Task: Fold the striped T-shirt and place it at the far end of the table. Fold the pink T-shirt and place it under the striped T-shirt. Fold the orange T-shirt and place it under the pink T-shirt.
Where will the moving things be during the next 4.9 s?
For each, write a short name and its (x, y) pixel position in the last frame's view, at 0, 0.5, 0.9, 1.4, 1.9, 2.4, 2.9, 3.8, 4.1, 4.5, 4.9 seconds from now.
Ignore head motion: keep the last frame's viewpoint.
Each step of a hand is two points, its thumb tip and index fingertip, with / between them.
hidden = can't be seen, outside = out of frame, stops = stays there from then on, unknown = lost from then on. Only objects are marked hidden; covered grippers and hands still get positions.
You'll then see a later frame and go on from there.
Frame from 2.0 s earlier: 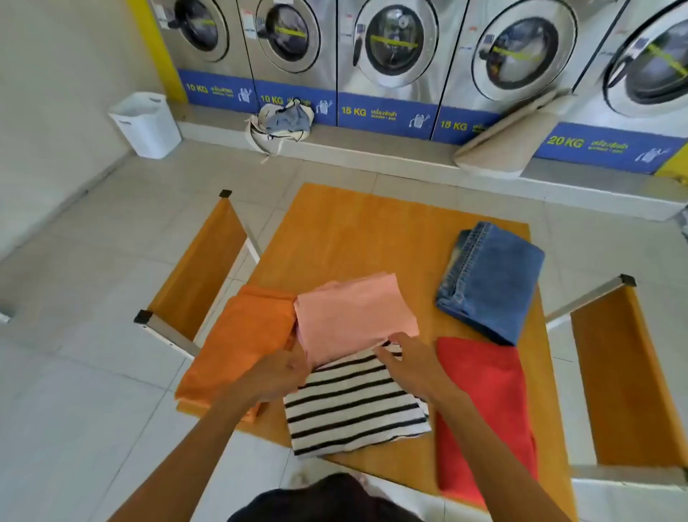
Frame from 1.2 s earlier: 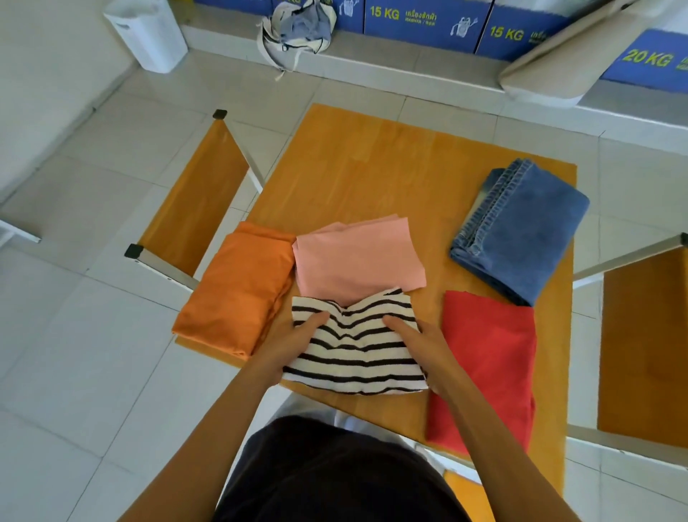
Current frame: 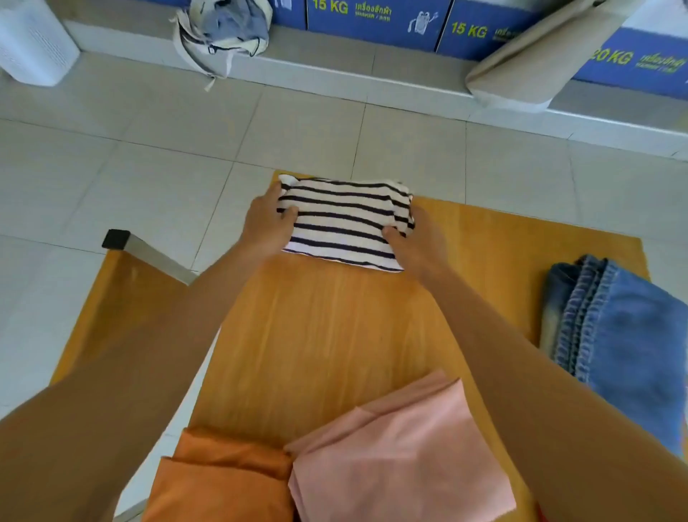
pink T-shirt: (400, 461) (400, 461) (393, 478) (413, 489) (358, 351) (332, 335) stops
orange T-shirt: (224, 482) (224, 482) (224, 482) (224, 482) (224, 482) (224, 482) outside (320, 445) (318, 444) (302, 468) (313, 469)
left hand: (294, 199)/(285, 177) (295, 255)/(267, 221) outside/(318, 473) (373, 511)/(354, 501) (292, 331)/(279, 322) (217, 385)/(213, 357) outside outside/(251, 457) (280, 505)/(251, 450) (429, 454)/(423, 394) (503, 397)/(496, 349)
right hand: (384, 220)/(398, 204) (401, 256)/(419, 237) (451, 439)/(470, 420) (466, 455)/(473, 462) (425, 355)/(421, 341) (399, 369)/(406, 357) (229, 508)/(253, 426) (371, 505)/(403, 490) (371, 509)/(404, 491) (503, 483)/(498, 480) (573, 395)/(602, 436)

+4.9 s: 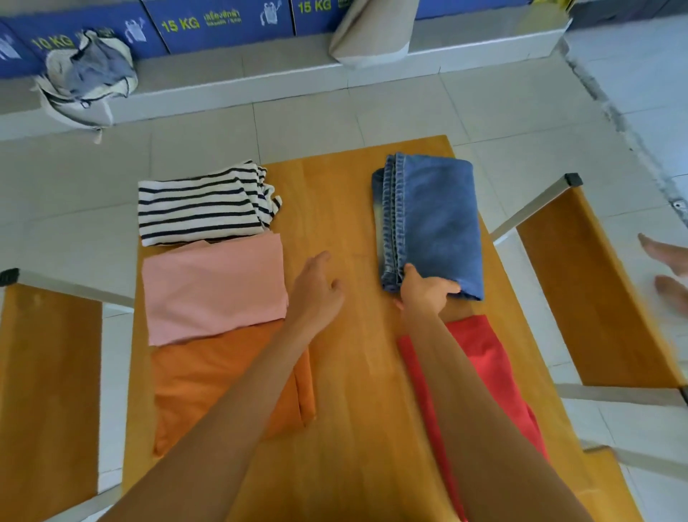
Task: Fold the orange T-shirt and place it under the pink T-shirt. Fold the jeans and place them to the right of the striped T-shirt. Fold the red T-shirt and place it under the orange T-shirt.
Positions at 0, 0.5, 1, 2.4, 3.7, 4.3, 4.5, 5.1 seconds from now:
blue jeans: (430, 224) (358, 193) (334, 177) stops
red T-shirt: (478, 398) (478, 398) (478, 398) (410, 441) (253, 475) (267, 430) (268, 425) (272, 424)
left hand: (336, 277)/(329, 249) (302, 196)/(283, 184) (296, 202)/(275, 191) (363, 459)/(356, 443) outside (164, 517)/(145, 499) (167, 516)/(146, 496) (205, 516)/(197, 463)
right hand: (405, 262)/(443, 284) (408, 210)/(407, 204) (386, 180)/(387, 163) (349, 410)/(357, 378) (288, 500)/(298, 462) outside/(254, 464) (248, 517)/(254, 461) (247, 509)/(263, 447)

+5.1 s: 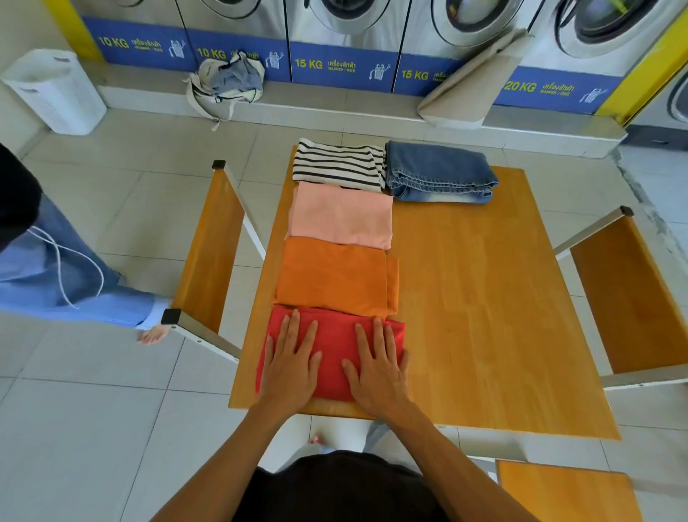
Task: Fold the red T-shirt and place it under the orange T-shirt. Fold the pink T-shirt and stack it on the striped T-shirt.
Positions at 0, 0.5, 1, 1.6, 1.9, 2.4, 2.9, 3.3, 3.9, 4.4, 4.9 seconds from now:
pink T-shirt: (341, 215) (341, 215) (341, 215) (341, 215) (342, 218) (340, 224) (343, 144) (338, 167) (339, 173) (339, 173) (335, 183)
red T-shirt: (331, 353) (332, 354) (331, 376) stops
left hand: (319, 347)/(310, 321) (320, 352)/(309, 325) (321, 340)/(315, 315) (307, 205)/(291, 199) (308, 185)/(302, 212) (301, 189)/(295, 207) (304, 101)/(300, 122) (302, 139)/(297, 148) (301, 137)/(296, 142) (311, 133)/(312, 122) (327, 147)/(321, 138)
right hand: (345, 357)/(361, 323) (345, 356)/(362, 321) (369, 333)/(368, 328) (383, 225)/(396, 226) (374, 206)/(387, 222) (373, 205)/(376, 222) (382, 119)/(383, 138) (380, 148)/(381, 157) (384, 144)/(383, 160) (373, 128)/(377, 120) (351, 153)/(356, 142)

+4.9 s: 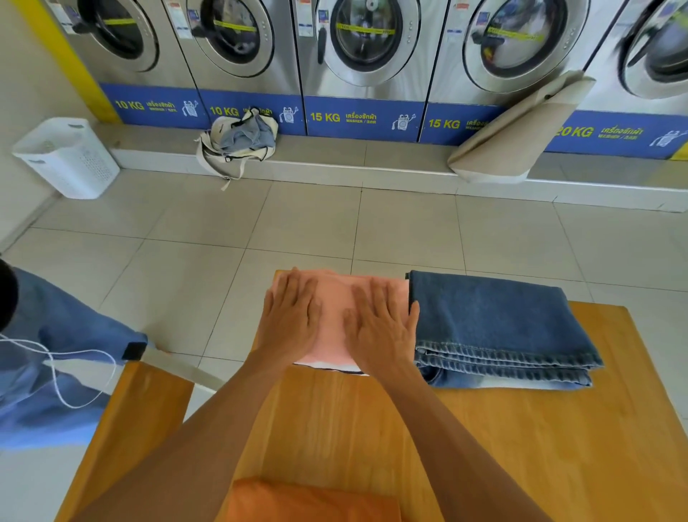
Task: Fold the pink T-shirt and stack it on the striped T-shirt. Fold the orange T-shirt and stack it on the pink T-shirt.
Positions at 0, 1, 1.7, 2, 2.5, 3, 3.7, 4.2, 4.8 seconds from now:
pink T-shirt: (335, 319) (328, 359) stops
orange T-shirt: (312, 504) outside outside outside outside (337, 374) (343, 306) (336, 313) (338, 309)
left hand: (315, 299)/(309, 274) outside outside outside outside/(225, 519) (238, 355)/(242, 340) (267, 294)/(274, 294) (271, 284)/(268, 296) (301, 266)/(304, 249)
right hand: (351, 310)/(361, 282) outside outside outside outside (420, 356)/(415, 349) (410, 296)/(408, 297) (401, 300)/(400, 306) (384, 275)/(392, 251)

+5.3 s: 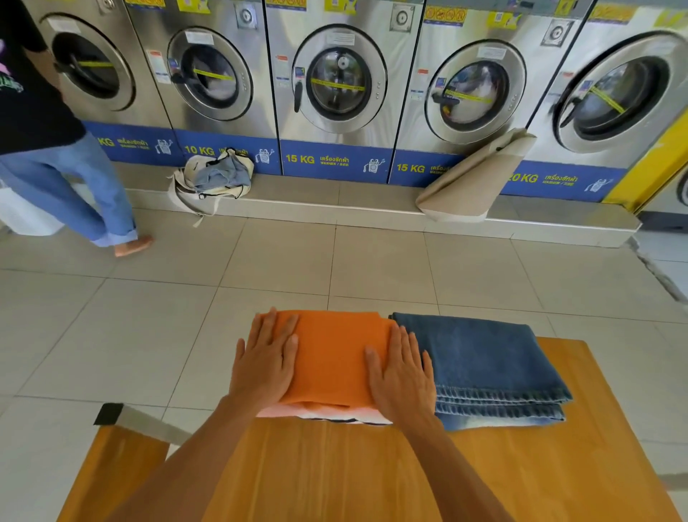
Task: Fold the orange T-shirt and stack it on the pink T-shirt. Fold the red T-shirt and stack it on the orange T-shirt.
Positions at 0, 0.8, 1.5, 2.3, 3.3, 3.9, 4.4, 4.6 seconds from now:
orange T-shirt: (328, 358) (320, 403) stops
red T-shirt: outside outside outside (326, 390) (325, 347) stops
left hand: (295, 338)/(289, 310) outside outside (231, 365)/(240, 377) (254, 304)/(254, 315) (309, 321)/(314, 303) stops
right hand: (371, 347)/(398, 323) outside outside (413, 362)/(417, 364) (398, 323)/(399, 324) (334, 334)/(342, 308) stops

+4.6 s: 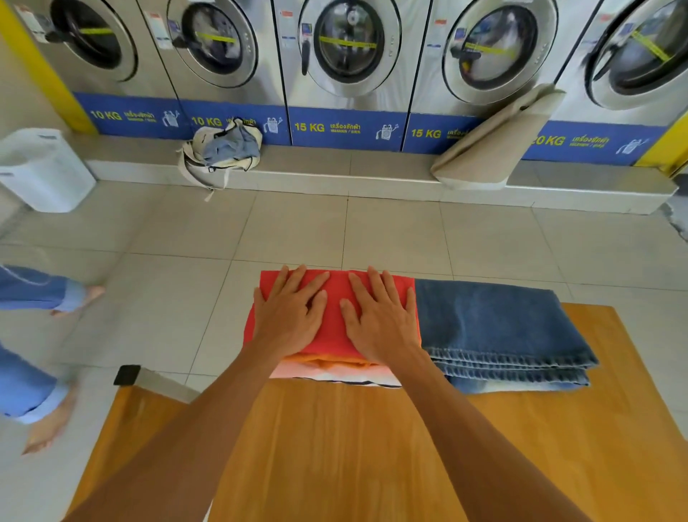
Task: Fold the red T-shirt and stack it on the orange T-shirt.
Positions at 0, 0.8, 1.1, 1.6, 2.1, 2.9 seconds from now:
left hand: (324, 291)/(326, 268) (278, 269)/(260, 259) (274, 276)/(277, 288) (269, 287)/(266, 300) (317, 301)/(316, 275) (255, 314)/(266, 335)
right hand: (346, 296)/(353, 270) (396, 285)/(424, 277) (405, 285)/(406, 309) (412, 298)/(407, 322) (360, 308)/(364, 281) (407, 318)/(403, 346)

